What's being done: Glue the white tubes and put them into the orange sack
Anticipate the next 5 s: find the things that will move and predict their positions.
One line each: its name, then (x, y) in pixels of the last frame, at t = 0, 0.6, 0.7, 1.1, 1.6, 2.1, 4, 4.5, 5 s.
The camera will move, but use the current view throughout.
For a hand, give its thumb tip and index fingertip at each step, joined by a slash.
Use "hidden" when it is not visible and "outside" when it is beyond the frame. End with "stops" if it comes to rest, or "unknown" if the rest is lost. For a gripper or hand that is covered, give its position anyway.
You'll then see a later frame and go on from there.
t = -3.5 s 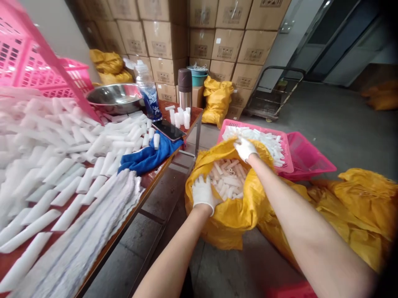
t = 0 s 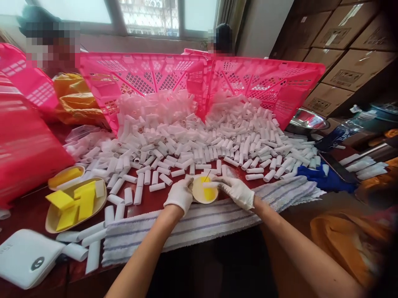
white tube: (211, 185) (210, 189) (210, 189) (211, 190) (214, 194) (221, 196) hidden hidden hidden
white tube: (166, 180) (167, 180) (166, 180) (161, 188) (172, 190) (198, 200) hidden hidden hidden
white tube: hidden hidden hidden hidden hidden hidden (172, 187) (185, 188) (186, 189)
white tube: hidden hidden hidden hidden hidden hidden (245, 169) (212, 184) (211, 191)
left hand: (193, 185)/(193, 180) (169, 186)/(168, 180) (167, 188)/(167, 180) (164, 188)/(165, 185) (183, 188)/(178, 186) (205, 202)/(201, 194) (178, 185)/(174, 184) (189, 188)/(186, 185) (189, 188)/(185, 184)
right hand: (219, 183)/(213, 179) (217, 189)/(212, 184) (218, 191)/(213, 187) (217, 194)/(212, 186) (218, 196)/(214, 189) (228, 194)/(226, 191) (234, 170)/(233, 170) (218, 187)/(213, 181) (218, 195)/(214, 188)

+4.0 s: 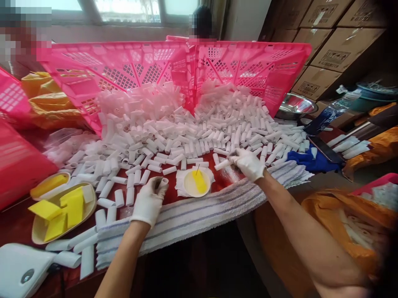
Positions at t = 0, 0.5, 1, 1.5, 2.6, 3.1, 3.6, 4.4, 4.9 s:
white tube: (162, 185) (176, 184) (177, 185) (178, 191) (197, 205) (335, 218) hidden hidden hidden
white tube: (235, 159) (202, 178) (202, 184) (207, 187) (210, 205) (356, 222) hidden hidden hidden
white tube: (169, 171) (169, 171) (169, 171) (169, 171) (169, 171) (169, 171) (169, 178) (169, 191) (174, 185)
white tube: hidden hidden hidden hidden hidden hidden (246, 162) (203, 177) (201, 183)
left hand: (167, 182)/(165, 181) (179, 184)/(177, 181) (180, 184)/(177, 180) (187, 191)/(181, 187) (199, 191)/(203, 205) (164, 178)/(164, 174) unknown
right hand: (224, 162)/(223, 161) (209, 180)/(204, 175) (209, 187)/(205, 181) (213, 188)/(213, 185) (214, 194)/(212, 202) (351, 208)/(355, 223) (248, 165)/(249, 158) (208, 178)/(203, 172) (209, 185)/(203, 181)

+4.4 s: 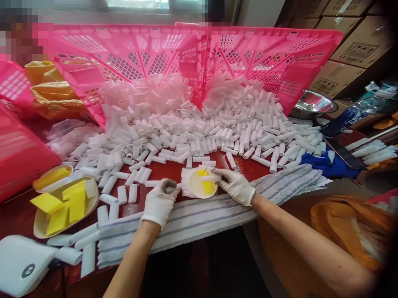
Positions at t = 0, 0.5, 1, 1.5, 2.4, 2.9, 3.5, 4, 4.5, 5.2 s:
thin wooden stick: (205, 171) (205, 171) (205, 171) (205, 171) (205, 171) (205, 171) (212, 172) (204, 184) (216, 180) (220, 186)
white tube: (173, 190) (179, 184) (172, 185) (200, 196) hidden hidden hidden hidden hidden hidden
white tube: (210, 178) (208, 184) (211, 188) (222, 188) hidden hidden hidden hidden hidden hidden
left hand: (181, 186)/(176, 184) (181, 185)/(178, 179) (176, 184)/(170, 178) (207, 201)/(203, 187) (218, 207)/(212, 194) (203, 203)/(191, 170) stops
right hand: (216, 180)/(210, 172) (217, 186)/(211, 182) (217, 190)/(214, 183) (231, 180)/(228, 181) unknown

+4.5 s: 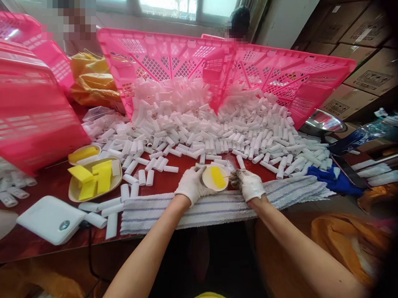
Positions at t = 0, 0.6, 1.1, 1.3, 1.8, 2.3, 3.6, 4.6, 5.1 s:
thin wooden stick: (228, 176) (233, 180) (222, 166) stops
white tube: (171, 169) (171, 169) (171, 169) (171, 169) (176, 168) (184, 174) (213, 184) (235, 199) hidden
white tube: hidden hidden hidden (247, 155) (230, 174) (225, 175) (236, 184) (246, 199) hidden
left hand: (216, 194)/(206, 166) (216, 193)/(207, 167) (213, 190)/(207, 167) (187, 170)/(192, 163) (183, 173)/(181, 168) (189, 174)/(186, 170) (222, 189)/(214, 183) (240, 191)/(240, 198) (170, 165)/(164, 161)
right hand: (235, 169)/(233, 173) (246, 173)/(242, 176) (228, 158)/(226, 158) (248, 158)/(245, 156) (238, 175)/(231, 170) (233, 178)/(228, 172) (243, 185)/(241, 178) (257, 185)/(248, 195) (268, 164)/(267, 166)

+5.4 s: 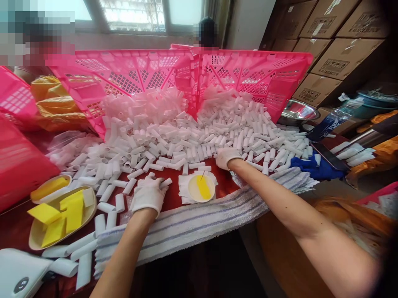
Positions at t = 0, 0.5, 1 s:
white tube: (165, 183) (177, 189) (180, 189)
white tube: (218, 156) (207, 180) (207, 188)
left hand: (169, 184)/(163, 183) (180, 192)/(178, 185) (181, 192)/(181, 185)
right hand: (211, 155)/(214, 152) (212, 176)/(211, 179) (214, 191)/(209, 188)

